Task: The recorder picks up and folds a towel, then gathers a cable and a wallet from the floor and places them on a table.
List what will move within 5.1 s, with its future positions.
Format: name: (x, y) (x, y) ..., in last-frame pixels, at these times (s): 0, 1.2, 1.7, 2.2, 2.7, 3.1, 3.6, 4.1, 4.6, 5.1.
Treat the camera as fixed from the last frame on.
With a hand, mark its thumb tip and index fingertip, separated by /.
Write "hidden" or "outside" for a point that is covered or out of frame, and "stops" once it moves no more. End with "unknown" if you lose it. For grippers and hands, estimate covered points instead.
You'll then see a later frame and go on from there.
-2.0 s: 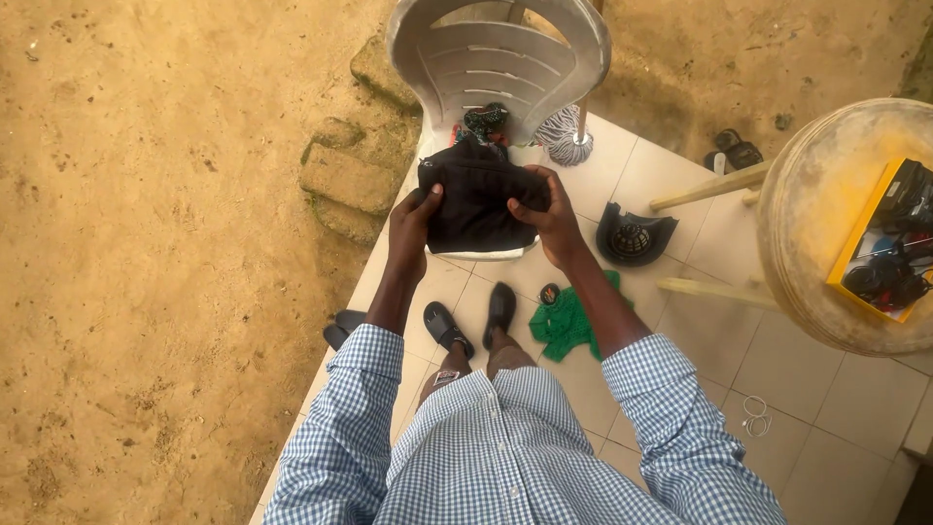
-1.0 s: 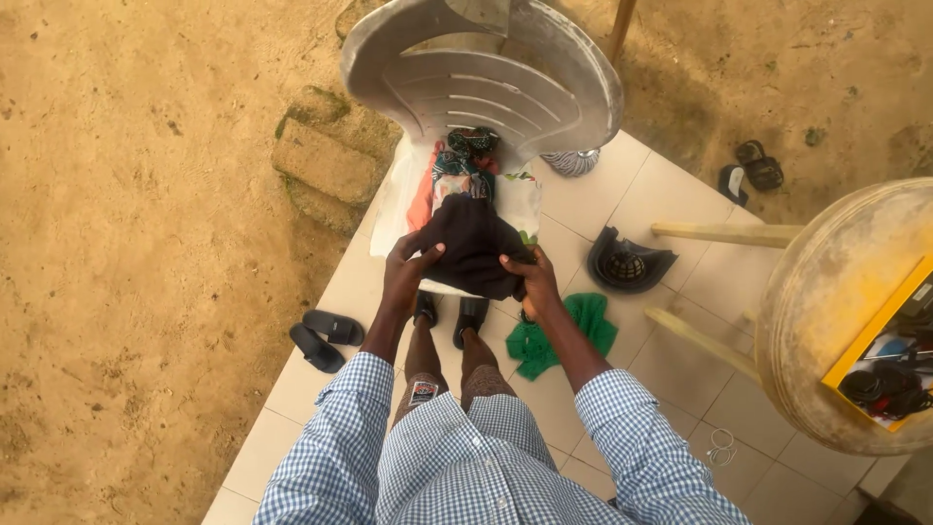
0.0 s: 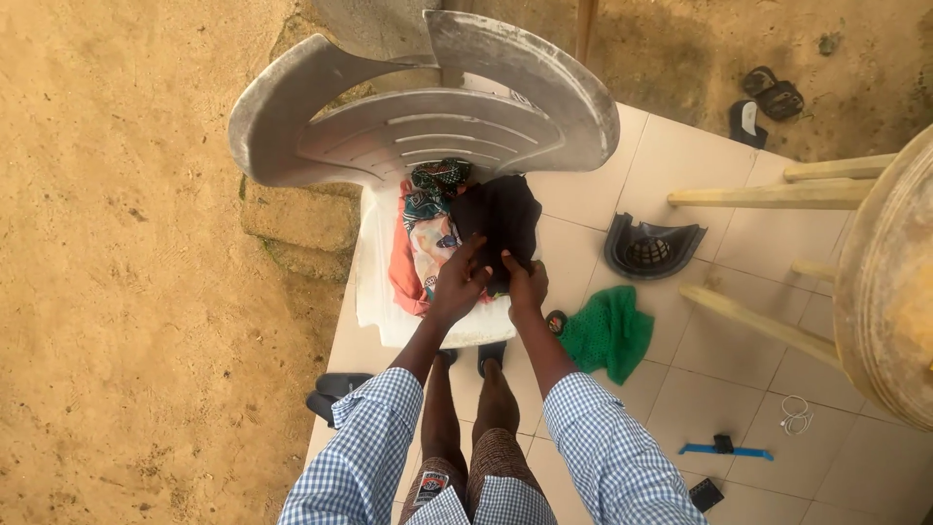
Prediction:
black folded towel: (499, 226) (411, 267) (411, 267) (411, 267) (411, 267) (411, 267) (411, 267) (411, 267) hidden hidden
left hand: (487, 271)/(481, 236) (485, 353)/(480, 327) (461, 401)/(457, 372) (381, 424)/(388, 398) (433, 467)/(448, 451) outside outside outside outside outside
right hand: (509, 250)/(517, 255) (501, 369)/(503, 348) (471, 429)/(478, 409) (390, 468)/(402, 450) (427, 512)/(441, 501) outside outside outside outside outside

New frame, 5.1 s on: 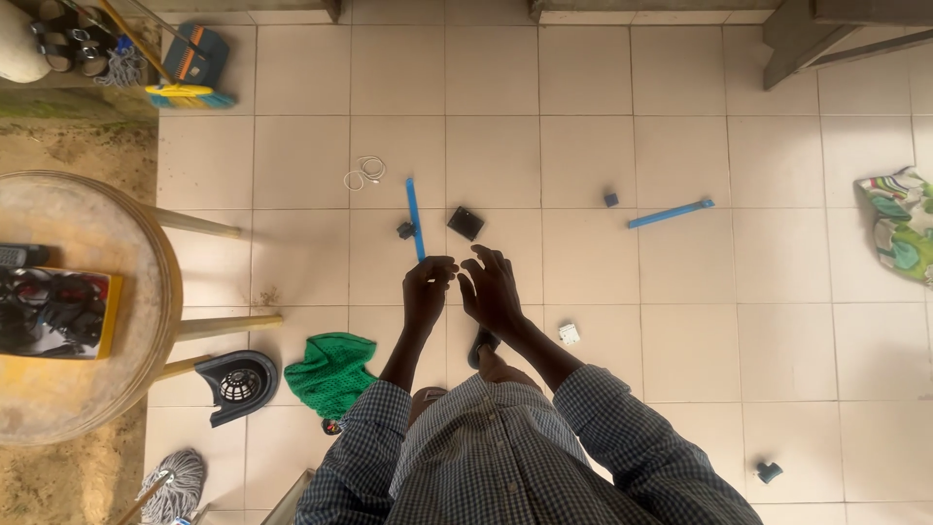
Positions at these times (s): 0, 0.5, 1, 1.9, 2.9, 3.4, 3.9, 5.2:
black wallet: (465, 223) (465, 223) (465, 223) (471, 206) (458, 159) (461, 158) (457, 155) (599, 236)
left hand: (445, 267)/(452, 261) (458, 231)/(463, 225) (454, 205)/(454, 195) (459, 207)/(455, 194) (450, 173)/(445, 166) (436, 155)/(442, 153) (414, 146)/(435, 153) (570, 210)/(588, 214)
right hand: (463, 278)/(464, 264) (471, 228)/(471, 217) (465, 194)/(467, 188) (468, 220)/(483, 190) (461, 170)/(479, 131) (460, 182)/(491, 126) (472, 163)/(493, 133) (597, 271)/(644, 248)

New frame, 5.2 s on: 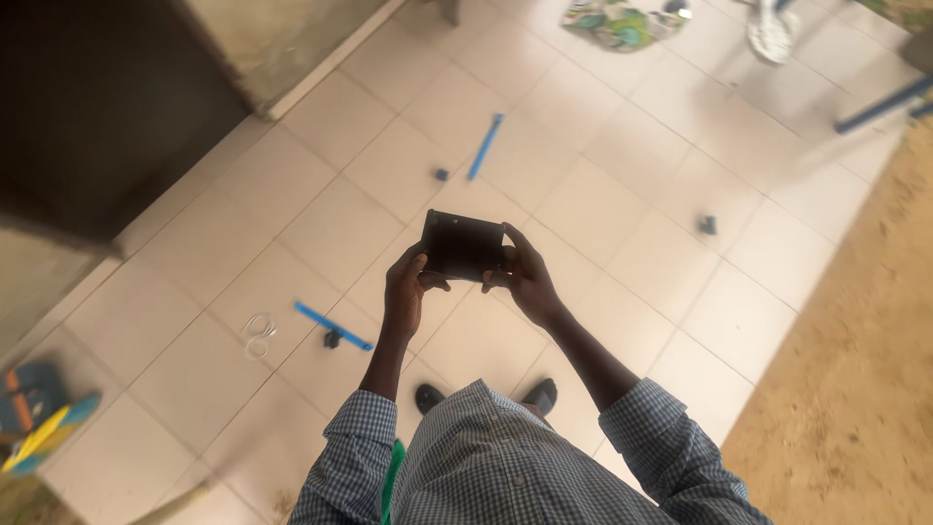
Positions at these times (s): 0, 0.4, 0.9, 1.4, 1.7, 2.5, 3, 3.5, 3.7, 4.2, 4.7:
black wallet: (462, 246) (580, 238) (715, 214) (796, 189) (825, 149) (874, 16) outside outside outside outside outside
left hand: (421, 254)/(437, 240) (539, 239)/(552, 228) (676, 198)/(688, 196) (760, 166)/(772, 171) (785, 132)/(797, 132) (838, 5)/(847, 6) outside outside outside outside outside
right hand: (489, 274)/(499, 221) (602, 273)/(620, 224) (727, 252)/(755, 216) (801, 226)/(831, 199) (835, 180)/(867, 153) (893, 44)/(918, 19) outside outside outside outside outside

